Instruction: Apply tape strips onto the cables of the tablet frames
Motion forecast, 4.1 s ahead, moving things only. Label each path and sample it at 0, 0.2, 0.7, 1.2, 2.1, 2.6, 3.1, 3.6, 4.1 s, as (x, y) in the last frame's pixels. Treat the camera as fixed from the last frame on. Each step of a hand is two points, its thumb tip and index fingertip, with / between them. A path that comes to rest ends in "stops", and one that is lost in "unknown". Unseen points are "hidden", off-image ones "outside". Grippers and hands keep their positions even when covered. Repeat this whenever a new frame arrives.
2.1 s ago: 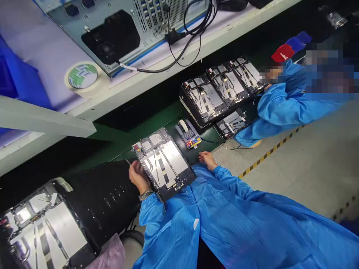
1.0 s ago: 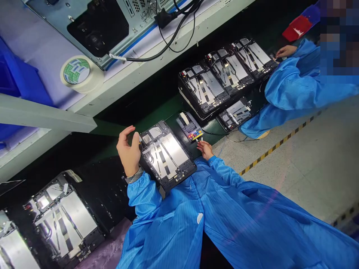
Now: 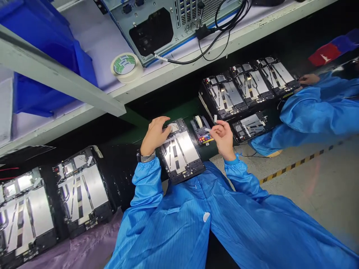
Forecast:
short white tape strip: (208, 129) (194, 123) (181, 114) (179, 114) (180, 127) stops
short white tape strip: (215, 118) (199, 108) (180, 101) (173, 98) (168, 109) (168, 108) (167, 109) (185, 105) (179, 108)
left hand: (171, 127)/(172, 119) (181, 127)/(177, 118) (181, 128)/(176, 118) (181, 128)/(177, 123) (179, 129)/(176, 126) (179, 129)/(175, 125) (179, 129)/(175, 126) stops
right hand: (210, 132)/(216, 123) (197, 123)/(202, 114) (181, 123)/(183, 105) (182, 126)/(174, 100) (182, 127)/(169, 114) (183, 126)/(170, 112) (180, 130)/(169, 113) (183, 120)/(184, 108) (180, 128)/(180, 109)

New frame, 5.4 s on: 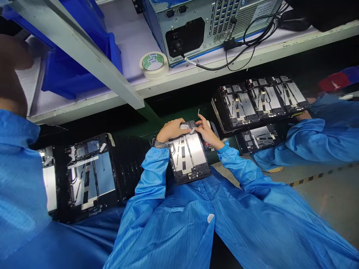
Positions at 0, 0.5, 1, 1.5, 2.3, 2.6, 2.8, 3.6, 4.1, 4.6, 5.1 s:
short white tape strip: (199, 111) (197, 110) (195, 110) (196, 112) (171, 123) (161, 127) (158, 126) (166, 120) (168, 134) stops
left hand: (191, 130)/(186, 125) (190, 130)/(186, 126) (193, 131)/(186, 125) (173, 124)/(171, 118) (168, 139)/(162, 128) (169, 138)/(165, 129) (169, 138)/(165, 129) (170, 137)/(165, 130) (170, 138)/(163, 126) (169, 138)/(170, 134) (169, 138)/(171, 135)
right hand: (195, 128)/(198, 113) (193, 128)/(197, 112) (194, 126)/(196, 113) (191, 131)/(196, 116) (178, 137)/(173, 126) (172, 135)/(164, 129) (171, 134)/(160, 128) (172, 136)/(167, 126) (179, 137)/(172, 136) (180, 134)/(173, 136) (179, 141)/(171, 143)

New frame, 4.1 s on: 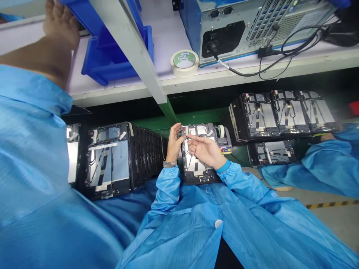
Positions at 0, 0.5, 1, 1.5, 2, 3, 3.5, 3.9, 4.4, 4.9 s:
black tablet frame with silver plate: (200, 155) (200, 155) (200, 155) (200, 155) (200, 155) (200, 156) (210, 156) (199, 158) stops
short white tape strip: hidden hidden hidden hidden (207, 134) (215, 135) (228, 141) (212, 134) (208, 135) (207, 136)
short white tape strip: (187, 132) (187, 132) (186, 132) (186, 131) (186, 131) (190, 132) (207, 138) (187, 132) stops
left hand: (185, 136)/(181, 124) (185, 136)/(186, 133) (184, 137)/(187, 134) (183, 136)/(186, 133) (187, 135)/(186, 133) (182, 129)/(182, 123) unknown
right hand: (197, 138)/(190, 135) (198, 135)/(191, 135) (196, 141)/(187, 142) (196, 139)/(187, 136) (211, 132)/(203, 128) (219, 167)/(221, 148) (217, 167)/(227, 147) (216, 168)/(222, 149) (213, 158)/(214, 145) (211, 159)/(216, 143)

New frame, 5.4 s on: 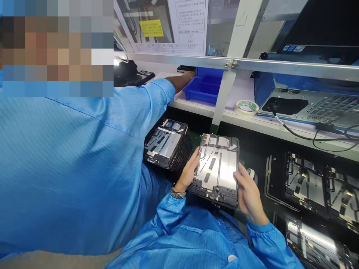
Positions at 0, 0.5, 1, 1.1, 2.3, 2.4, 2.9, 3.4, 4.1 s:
black tablet frame with silver plate: (217, 169) (179, 139) (165, 140) (164, 141) (163, 142) (160, 144) (163, 139) stops
short white tape strip: (232, 147) (196, 122) hidden hidden hidden hidden hidden hidden hidden
left hand: (198, 157)/(200, 146) (157, 161)/(155, 150) (146, 160)/(134, 154) (144, 159)/(133, 154) (139, 162)/(130, 156) (139, 160)/(130, 155) (142, 157)/(131, 153) (201, 167)/(201, 162) (206, 150)/(206, 149)
right hand: (236, 171)/(235, 160) (194, 140)/(196, 132) (174, 140)/(181, 134) (173, 140)/(179, 134) (170, 152)/(178, 140) (169, 150)/(178, 138) (181, 151)/(183, 141) (267, 203)/(266, 205) (243, 202)/(243, 203)

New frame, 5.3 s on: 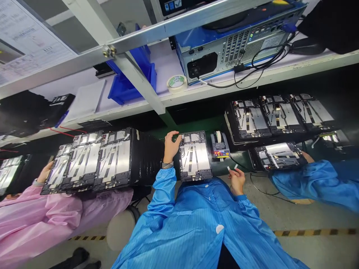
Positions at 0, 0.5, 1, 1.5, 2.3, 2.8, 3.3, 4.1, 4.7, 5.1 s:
short white tape strip: (229, 169) (224, 145) (205, 124) (204, 124) (200, 138) stops
short white tape strip: (236, 166) (231, 136) (203, 118) (201, 118) (192, 123) (192, 123) (205, 117) (178, 127) (174, 131) (172, 131)
left hand: (180, 136)/(179, 133) (203, 140)/(197, 128) (201, 139)/(197, 129) (199, 138)/(199, 132) (200, 138)/(199, 131) (199, 138)/(199, 130) (200, 137)/(199, 131) (176, 137)/(175, 130) (180, 143)/(179, 138) (181, 144)/(179, 138)
right hand: (228, 167)/(235, 169) (224, 146)/(231, 140) (203, 136)/(205, 121) (203, 137)/(202, 120) (202, 138)/(195, 127) (201, 139)/(194, 126) (202, 132)/(205, 120) (189, 142)/(181, 129) (184, 138)/(176, 133) (184, 138)/(175, 132)

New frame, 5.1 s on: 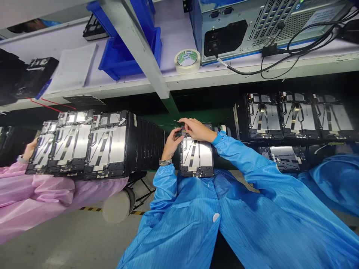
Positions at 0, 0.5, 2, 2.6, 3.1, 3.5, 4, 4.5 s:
black tablet frame with silver plate: (197, 152) (197, 152) (197, 152) (197, 152) (197, 152) (197, 152) (196, 150) (168, 152)
short white tape strip: (206, 133) (206, 133) (206, 133) (206, 133) (206, 133) (206, 133) (206, 133) (179, 122)
short white tape strip: (176, 120) (174, 124) (186, 130) (186, 132) (185, 131) (185, 130) (185, 131) (142, 125)
left hand: (183, 136)/(181, 129) (184, 134)/(181, 128) (183, 134)/(185, 131) (182, 135)/(185, 132) (183, 134)/(185, 132) (185, 134)/(185, 131) (186, 149)/(180, 138) (149, 163)/(136, 143)
right hand: (188, 130)/(178, 123) (187, 130)/(178, 125) (194, 132)/(187, 132) (193, 137)/(187, 137) (192, 140)/(185, 136) (209, 133)/(204, 129) (206, 153)/(210, 141) (180, 161)/(186, 133)

